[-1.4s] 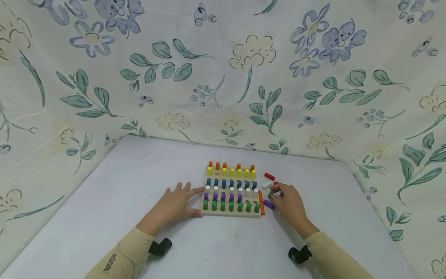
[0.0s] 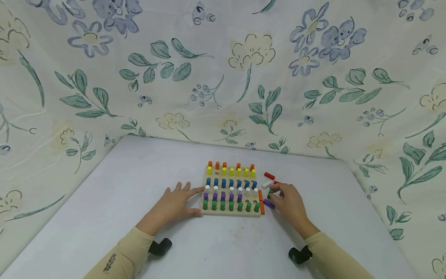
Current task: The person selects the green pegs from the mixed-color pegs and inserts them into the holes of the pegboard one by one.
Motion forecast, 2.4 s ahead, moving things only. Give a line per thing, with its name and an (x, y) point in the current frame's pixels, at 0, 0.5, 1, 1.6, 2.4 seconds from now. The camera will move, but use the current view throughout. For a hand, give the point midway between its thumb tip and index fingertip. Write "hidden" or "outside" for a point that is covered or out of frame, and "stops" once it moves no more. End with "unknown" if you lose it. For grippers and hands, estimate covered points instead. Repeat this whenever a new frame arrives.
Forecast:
green wooden peg: (270, 194) (269, 193) (266, 193) (259, 197) (256, 199)
right hand: (258, 191) (255, 192) (252, 192) (246, 195) (245, 196)

